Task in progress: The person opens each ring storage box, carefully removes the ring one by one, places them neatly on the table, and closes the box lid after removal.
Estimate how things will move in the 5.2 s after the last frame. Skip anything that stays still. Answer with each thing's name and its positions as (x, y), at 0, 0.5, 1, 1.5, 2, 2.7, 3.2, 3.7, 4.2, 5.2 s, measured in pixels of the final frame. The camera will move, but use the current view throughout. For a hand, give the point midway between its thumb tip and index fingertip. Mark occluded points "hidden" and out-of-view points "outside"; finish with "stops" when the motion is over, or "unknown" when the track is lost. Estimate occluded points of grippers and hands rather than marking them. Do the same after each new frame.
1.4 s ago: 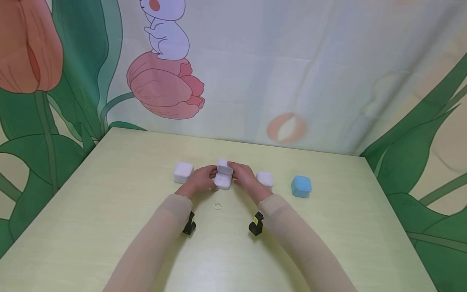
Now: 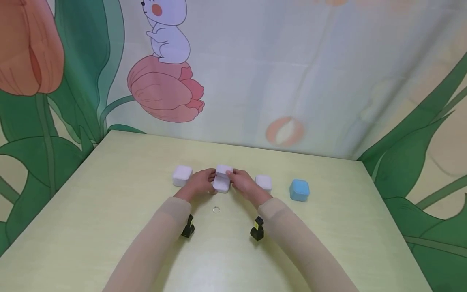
left hand: (213, 176) (213, 176) (213, 177) (214, 177) (214, 176) (214, 177) (214, 177) (214, 177) (211, 174) (205, 171)
right hand: (224, 168) (224, 169) (224, 171) (221, 176) (221, 176) (221, 178) (222, 177) (223, 176) (228, 175) (234, 171)

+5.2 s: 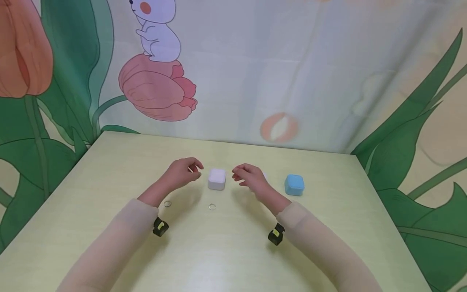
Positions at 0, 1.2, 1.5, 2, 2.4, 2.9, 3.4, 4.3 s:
left hand: (199, 169) (233, 182) (240, 184) (245, 181) (244, 178) stops
right hand: (229, 168) (257, 182) (264, 178) (269, 173) (266, 171) (263, 170) (261, 172) (254, 174)

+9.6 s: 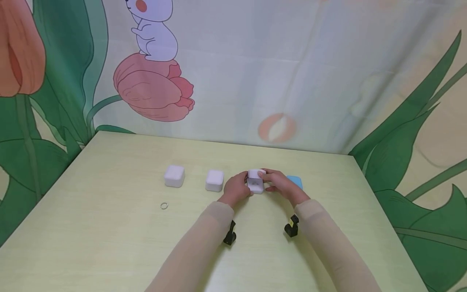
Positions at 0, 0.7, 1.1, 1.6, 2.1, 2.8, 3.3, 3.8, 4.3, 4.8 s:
right hand: (250, 168) (250, 169) (250, 168) (249, 167) (250, 167) (261, 163) (261, 168) (257, 177) (255, 179) (252, 181)

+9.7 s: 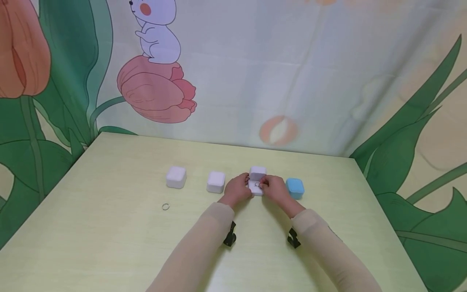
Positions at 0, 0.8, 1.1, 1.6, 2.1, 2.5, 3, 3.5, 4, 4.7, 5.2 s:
silver ring: (257, 185) (258, 184) (258, 184) (260, 184) (260, 182) (262, 183) (262, 188) (262, 196) (262, 199) (259, 207) (259, 210)
right hand: (253, 181) (254, 180) (254, 180) (256, 180) (256, 179) (257, 179) (257, 183) (257, 190) (256, 193) (254, 198) (254, 200)

